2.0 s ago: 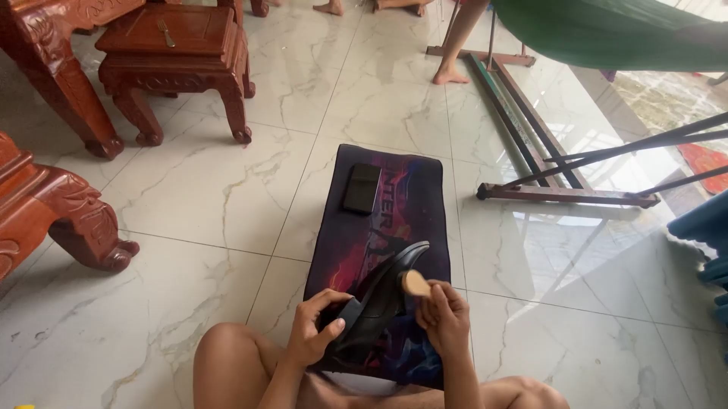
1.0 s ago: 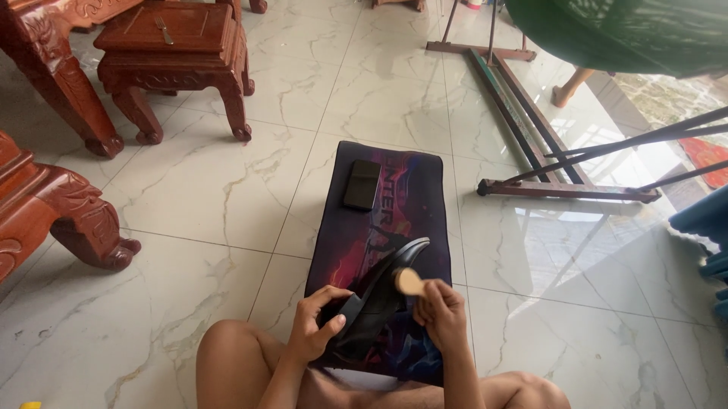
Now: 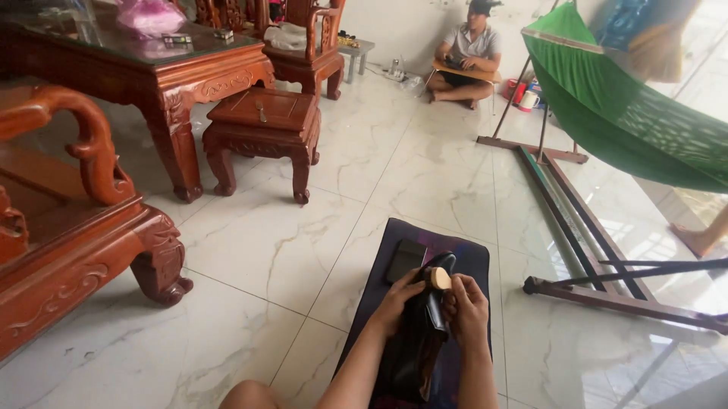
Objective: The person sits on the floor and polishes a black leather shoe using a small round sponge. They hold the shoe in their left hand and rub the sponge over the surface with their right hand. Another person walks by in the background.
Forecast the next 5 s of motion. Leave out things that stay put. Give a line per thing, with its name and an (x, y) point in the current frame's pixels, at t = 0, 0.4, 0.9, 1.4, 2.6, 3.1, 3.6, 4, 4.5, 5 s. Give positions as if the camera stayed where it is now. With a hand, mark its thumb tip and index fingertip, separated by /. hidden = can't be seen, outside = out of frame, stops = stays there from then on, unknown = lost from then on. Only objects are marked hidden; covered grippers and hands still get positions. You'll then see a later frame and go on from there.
small round wooden-handled polish brush: (440, 279) (442, 284) (438, 288) (447, 288) (440, 286) (462, 275) (451, 279) stops
left hand: (428, 277)/(423, 264) (407, 277)/(414, 278) (412, 283)/(414, 281) (416, 284)/(415, 273) (417, 288)/(425, 284) (428, 284)/(427, 272) (427, 285)/(431, 269) (424, 285)/(428, 268) (425, 284)/(427, 268) (420, 285)/(419, 274)

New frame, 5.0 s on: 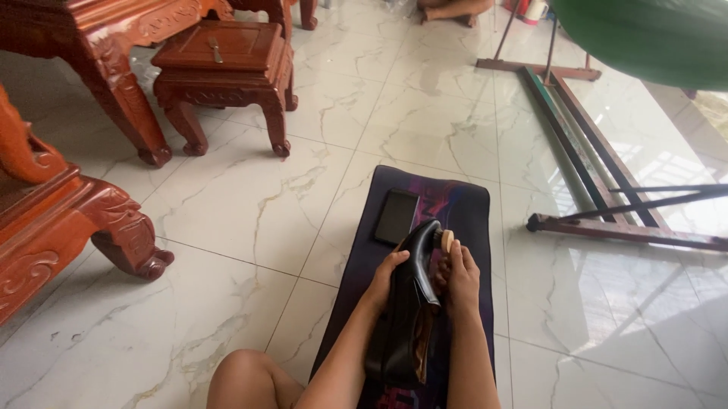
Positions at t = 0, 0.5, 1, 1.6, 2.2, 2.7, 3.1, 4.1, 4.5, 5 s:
small round wooden-handled polish brush: (447, 242) (444, 247) (450, 247) (443, 246) (442, 255) (443, 249) (454, 239) (451, 241) (440, 257) (459, 243)
left hand: (411, 254)/(411, 240) (405, 257)/(422, 242) (404, 258)/(417, 260) (413, 252)/(412, 234) (403, 256)/(418, 243) (404, 255)/(415, 239) (410, 251)/(410, 239) (416, 252)/(413, 235) (410, 260)/(427, 250) (411, 259)/(427, 252)
right hand: (458, 239)/(446, 250) (456, 247)/(445, 248) (462, 249)/(459, 249) (456, 247)/(461, 248) (457, 255)/(454, 254) (457, 250)/(452, 250) (462, 243)/(460, 249) (461, 242)/(451, 258) (454, 257)/(446, 271) (473, 248)/(455, 260)

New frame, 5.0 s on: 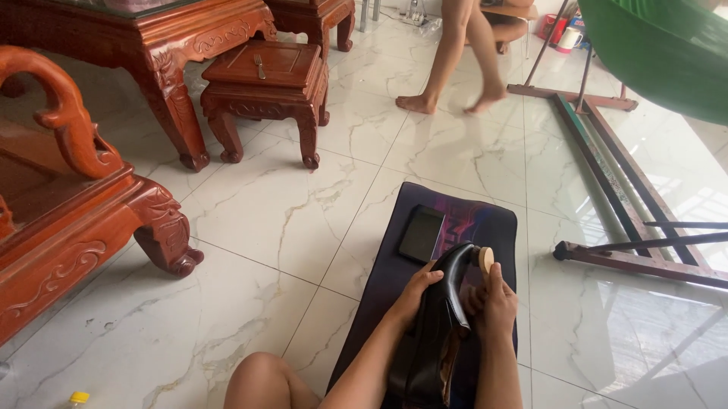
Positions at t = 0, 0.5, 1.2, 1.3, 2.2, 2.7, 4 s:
small round wooden-handled polish brush: (486, 261) (463, 269) (463, 269) (482, 261) (465, 265) (482, 257) (484, 260)
left hand: (437, 274)/(453, 268) (435, 274)/(451, 265) (434, 275)/(449, 266) (436, 276)/(450, 264) (436, 272)/(452, 263) (454, 267)/(447, 252) (446, 271)/(445, 257)
right hand: (499, 267)/(481, 278) (477, 272)/(466, 289) (476, 272)/(463, 290) (492, 268)/(474, 279) (479, 267)/(466, 285) (495, 260)/(485, 292) (499, 266)/(481, 281)

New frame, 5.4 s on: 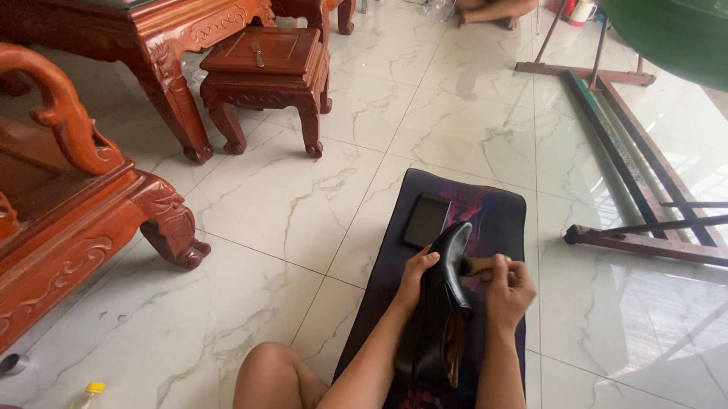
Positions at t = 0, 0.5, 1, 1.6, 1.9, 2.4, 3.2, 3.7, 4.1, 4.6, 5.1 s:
small round wooden-handled polish brush: (478, 266) (483, 256) (479, 260) (481, 260) (475, 268) (475, 272) (490, 259) (485, 258) (488, 257) (495, 246) (502, 249)
left hand: (437, 255)/(445, 251) (436, 257)/(449, 253) (440, 261)/(450, 262) (443, 264)/(454, 265) (439, 263)/(450, 265) (435, 256)/(441, 256) (444, 272)/(447, 250) (440, 271)/(448, 244) (450, 266)/(456, 247) (453, 267)/(458, 245) (459, 269)/(465, 247)
right hand: (499, 254)/(493, 267) (506, 259)/(506, 264) (490, 260)/(491, 264) (495, 262)/(497, 271) (487, 263)/(488, 267) (486, 260)/(488, 271) (501, 262)/(503, 267) (495, 261)/(497, 265) (496, 256)/(494, 260) (507, 251)/(507, 253) (515, 252)/(514, 246)

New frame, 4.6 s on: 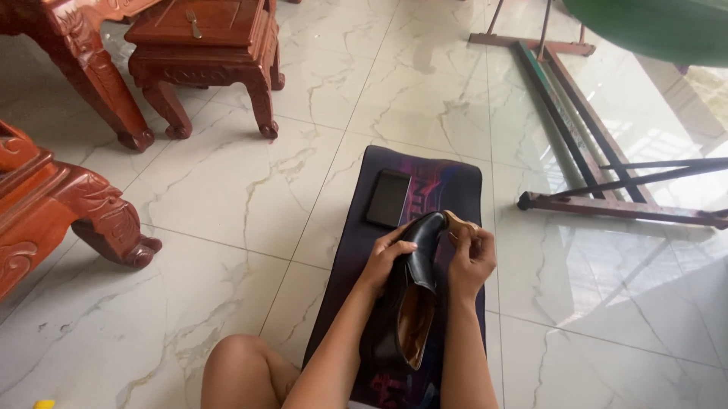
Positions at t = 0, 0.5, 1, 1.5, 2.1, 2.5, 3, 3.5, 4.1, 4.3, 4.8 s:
small round wooden-handled polish brush: (455, 223) (462, 226) (463, 227) (466, 225) (465, 231) (459, 230) (458, 233) (454, 232) (455, 238) (448, 238) (444, 247)
right hand: (467, 227)/(467, 229) (475, 228)/(473, 222) (478, 227)/(479, 224) (483, 228)/(482, 226) (489, 228)/(486, 230) (467, 229)/(468, 227) (466, 230)/(467, 226) (467, 230)/(466, 223) (467, 232)/(460, 227) (455, 229)/(452, 225) (457, 237)/(452, 235)

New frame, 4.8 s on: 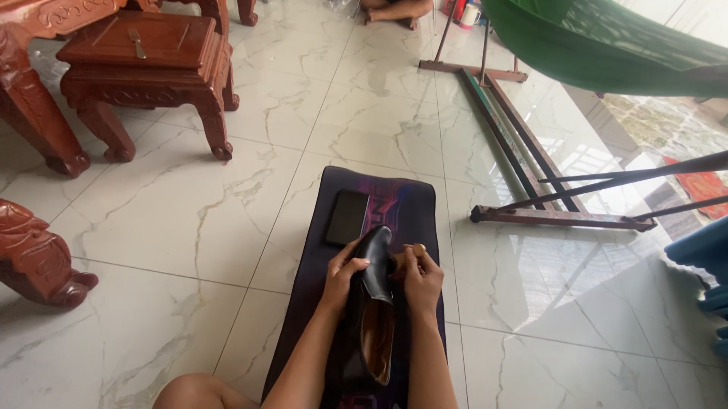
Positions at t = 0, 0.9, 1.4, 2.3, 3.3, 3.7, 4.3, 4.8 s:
black leather shoe: (370, 306) (367, 292) (364, 292) (364, 289) (365, 292) (370, 296) stops
small round wooden-handled polish brush: (399, 261) (394, 266) (395, 267) (390, 262) (400, 246) (405, 243) (406, 242) (406, 235)
left hand: (369, 262)/(371, 238) (354, 252)/(348, 234) (352, 251)/(345, 234) (350, 250)/(344, 230) (360, 254)/(357, 233) (366, 258)/(362, 237) (369, 259)/(366, 237) (371, 254)/(370, 239)
right hand: (411, 251)/(406, 249) (396, 256)/(395, 259) (397, 254)/(395, 265) (388, 256)/(385, 267) (413, 245)/(405, 240) (415, 245)/(412, 238) (415, 246)/(405, 246) (416, 245)/(410, 239)

